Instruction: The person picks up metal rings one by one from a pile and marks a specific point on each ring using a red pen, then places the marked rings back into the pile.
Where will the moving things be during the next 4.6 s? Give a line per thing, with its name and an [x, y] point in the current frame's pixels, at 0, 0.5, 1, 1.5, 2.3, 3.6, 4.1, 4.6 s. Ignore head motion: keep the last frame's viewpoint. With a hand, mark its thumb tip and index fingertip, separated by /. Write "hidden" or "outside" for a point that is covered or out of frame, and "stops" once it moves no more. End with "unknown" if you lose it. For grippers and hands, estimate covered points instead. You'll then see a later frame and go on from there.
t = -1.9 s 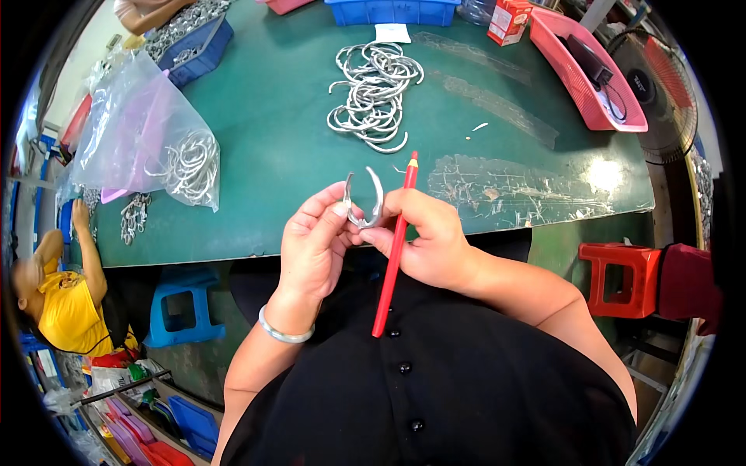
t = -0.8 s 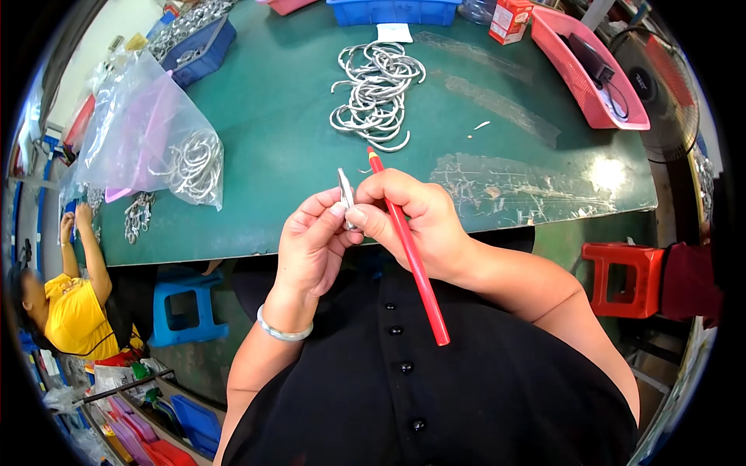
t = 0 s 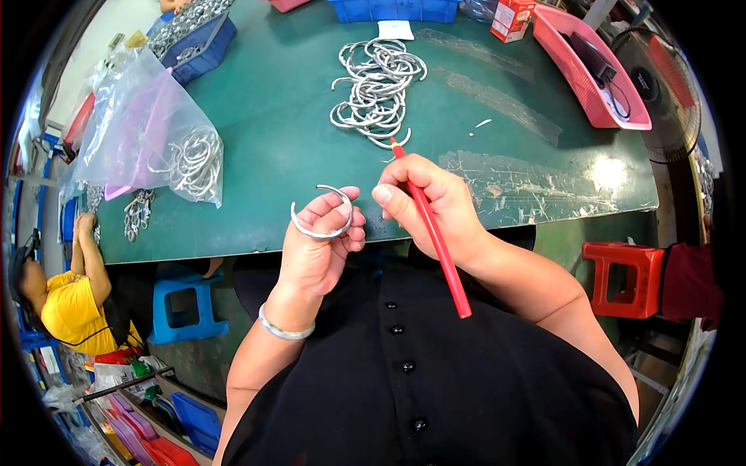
red marking pencil: [431, 228] [423, 234] [389, 216] outside [384, 44] [455, 149] [445, 168] [440, 176]
open silver metal ring: [322, 214] [335, 211] [342, 182] hidden hidden hidden hidden hidden
open silver metal ring: hidden hidden hidden hidden hidden [366, 152] [356, 176] [355, 183]
left hand: [345, 204]/[353, 192] [351, 207]/[352, 194] [342, 190]/[337, 174] [329, 172]/[327, 153] [331, 175]/[331, 157] [330, 184]/[347, 164] [322, 194]/[340, 180] [320, 195]/[338, 189]
right hand: [381, 191]/[386, 194] [380, 207]/[385, 199] [361, 195]/[361, 175] outside [393, 27]/[389, 19] [398, 120]/[405, 113] [391, 146]/[391, 137] [390, 155]/[390, 145]

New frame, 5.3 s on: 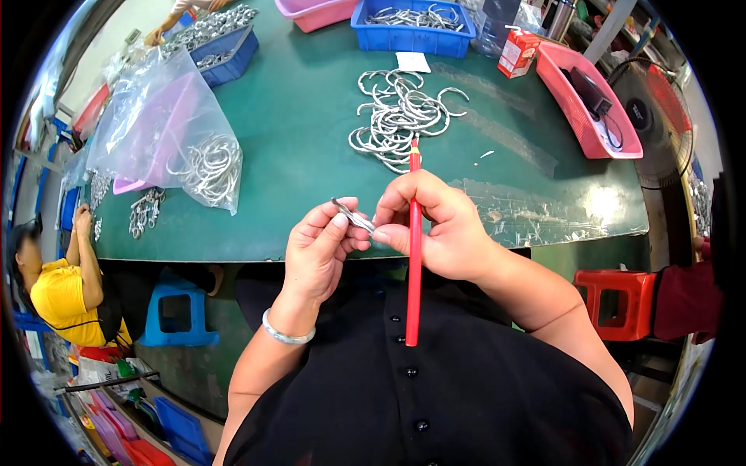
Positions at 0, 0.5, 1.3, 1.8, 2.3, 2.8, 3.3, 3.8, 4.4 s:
red marking pencil: [415, 241] [406, 245] [440, 233] [441, 229] [439, 231] [433, 234] [432, 233] [430, 234] [438, 18]
open silver metal ring: [354, 217] [357, 218] [376, 216] [388, 216] [391, 212] [386, 209] [374, 212] [371, 213] [420, 25]
left hand: [340, 215]/[352, 201] [348, 218]/[363, 208] [342, 229]/[345, 212] [361, 237]/[365, 220] [375, 234]/[375, 218] [388, 233]/[384, 213] [364, 217]/[364, 208] [356, 215]/[357, 208] [344, 192]/[350, 187]
right hand: [381, 234]/[387, 208] [373, 225]/[387, 201] [409, 211]/[412, 200] [413, 207]/[413, 197] [409, 205]/[404, 197] [401, 207]/[392, 195] [394, 207]/[384, 193] [392, 208]/[384, 193] [435, 19]/[436, 12]

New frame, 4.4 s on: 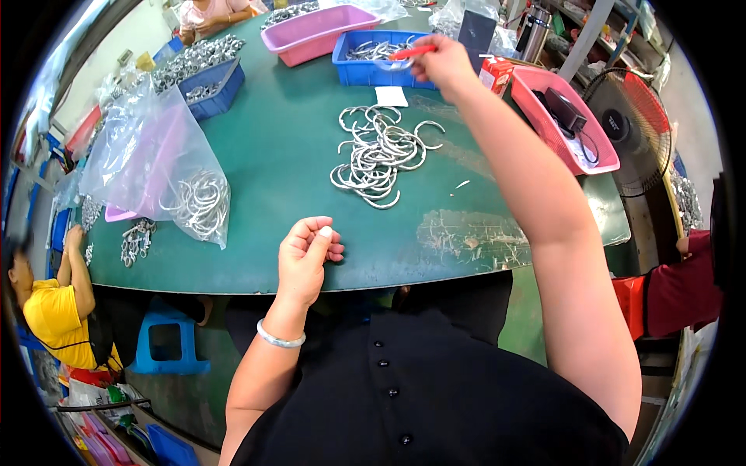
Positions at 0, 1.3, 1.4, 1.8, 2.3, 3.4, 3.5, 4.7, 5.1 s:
red marking pencil: [413, 52] [428, 166] [433, 169] [395, 218] [402, 244] [389, 281] [387, 284] [414, 279] [416, 277]
open silver metal ring: hidden [423, 176] [427, 181] [365, 214] [351, 235] [338, 257] [338, 258] [360, 260] [373, 260]
right hand: [410, 54]/[410, 47] [439, 161]/[428, 153] [442, 163]/[429, 154] [401, 196]/[384, 182] [386, 220]/[375, 208] [374, 269]/[368, 243] [370, 274]/[365, 247] [391, 258]/[396, 241] [390, 257]/[394, 236]

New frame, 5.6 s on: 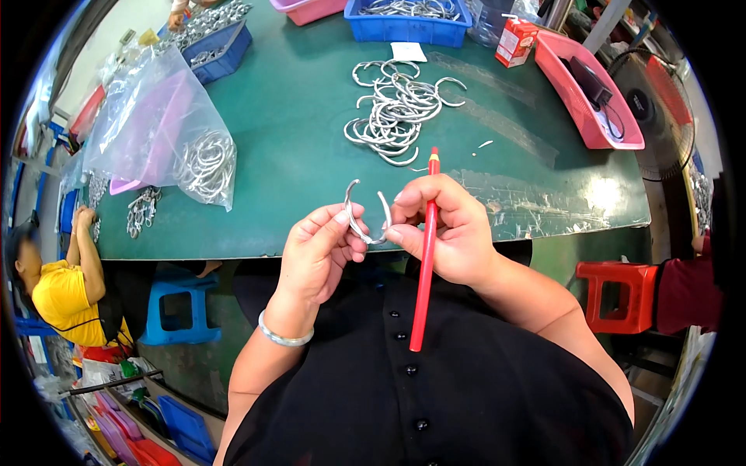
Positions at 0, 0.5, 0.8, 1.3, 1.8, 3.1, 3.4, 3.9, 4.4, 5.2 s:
red marking pencil: [428, 249] [426, 243] [433, 222] [426, 225] [468, 186] [465, 205] [466, 199] [468, 201] [474, 197] [475, 199]
open silver metal ring: [367, 217] [371, 213] [367, 200] [362, 201] [364, 204] [369, 210] [369, 211] [369, 211] [365, 208] [182, 158]
left hand: [340, 211]/[358, 208] [349, 216]/[367, 218] [345, 213]/[361, 211] [345, 210]/[359, 211] [347, 212]/[359, 213] [360, 219]/[369, 223] unknown
right hand: [396, 230]/[401, 205] [392, 216]/[399, 192] [398, 195]/[405, 179] [400, 196]/[398, 188] [427, 181]/[414, 187] [404, 219]/[412, 221] [405, 213]/[415, 215] [409, 209]/[416, 211] [437, 175]/[419, 175] [432, 183]/[419, 179]

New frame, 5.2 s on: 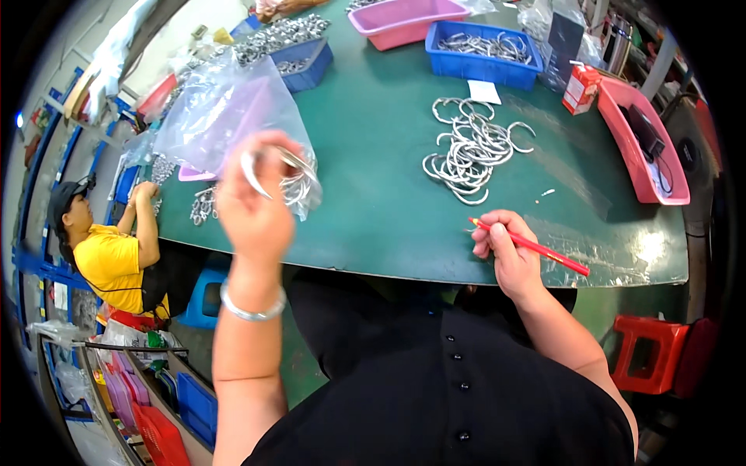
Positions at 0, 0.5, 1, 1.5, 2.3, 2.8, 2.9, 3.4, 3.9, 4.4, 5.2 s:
red marking pencil: [530, 245] [527, 247] [523, 251] [525, 254] [524, 249] [526, 233] [519, 221] [484, 195] [494, 194] [490, 197] [465, 241]
open silver metal ring: hidden hidden hidden hidden [436, 146] [433, 183] [437, 194] [431, 224] [433, 236] [431, 238] [418, 245]
left hand: [273, 151]/[278, 136] [204, 96]/[199, 96] [368, 115]/[367, 104] [451, 144]/[452, 140] [421, 152]/[416, 149] [421, 203]/[418, 199] [424, 214]/[421, 210] [395, 214]/[409, 207] [403, 234]/[415, 230] [400, 237]/[409, 233] [403, 242]/[414, 232]
right hand: [494, 225]/[483, 220] [490, 228]/[479, 222] [486, 231]/[476, 226] [487, 234]/[475, 228] [486, 231]/[475, 226] [486, 221]/[464, 225] [473, 219]/[456, 223] [455, 227]/[453, 239] [456, 227]/[456, 239] [458, 225]/[457, 236] [436, 263]/[434, 260]

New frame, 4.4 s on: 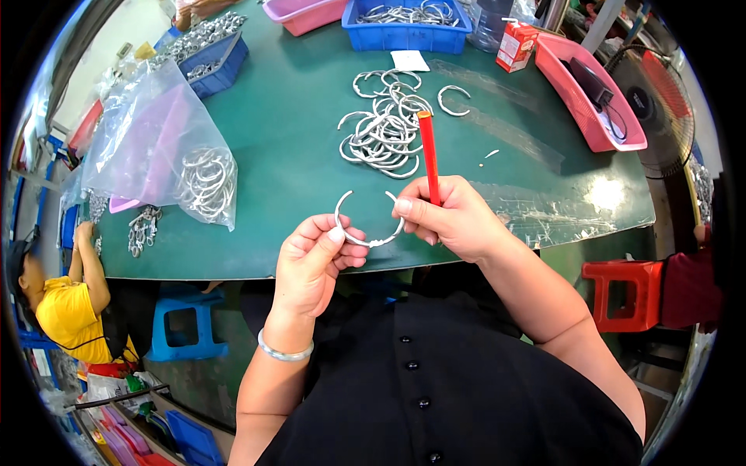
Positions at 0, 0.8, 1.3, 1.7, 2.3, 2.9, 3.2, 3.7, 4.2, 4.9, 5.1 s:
red marking pencil: [430, 165] [408, 219] [384, 246] [385, 236] [409, 161] [437, 166] [439, 168] [443, 175] [404, 194] [400, 156] [401, 156]
open silver metal ring: [369, 221] [356, 232] [347, 235] [351, 232] [372, 225] [369, 222] [382, 222] [374, 225] [368, 235] [357, 229] [353, 229]
left hand: [335, 226]/[345, 220] [340, 230]/[351, 217] [341, 229]/[348, 217] [348, 234]/[362, 224] [360, 238]/[378, 233] [339, 237]/[338, 224] [360, 244]/[356, 229] [343, 238]/[339, 225] [352, 233]/[366, 233] stops
right hand: [398, 202]/[399, 214] [377, 249]/[375, 246] [363, 269]/[370, 254] [365, 257]/[379, 250] [374, 214]/[390, 223] [406, 210]/[398, 202] [409, 209]/[397, 199] [407, 219]/[398, 208] [377, 235]/[387, 240] [380, 198]/[385, 207] [382, 199]/[387, 207]

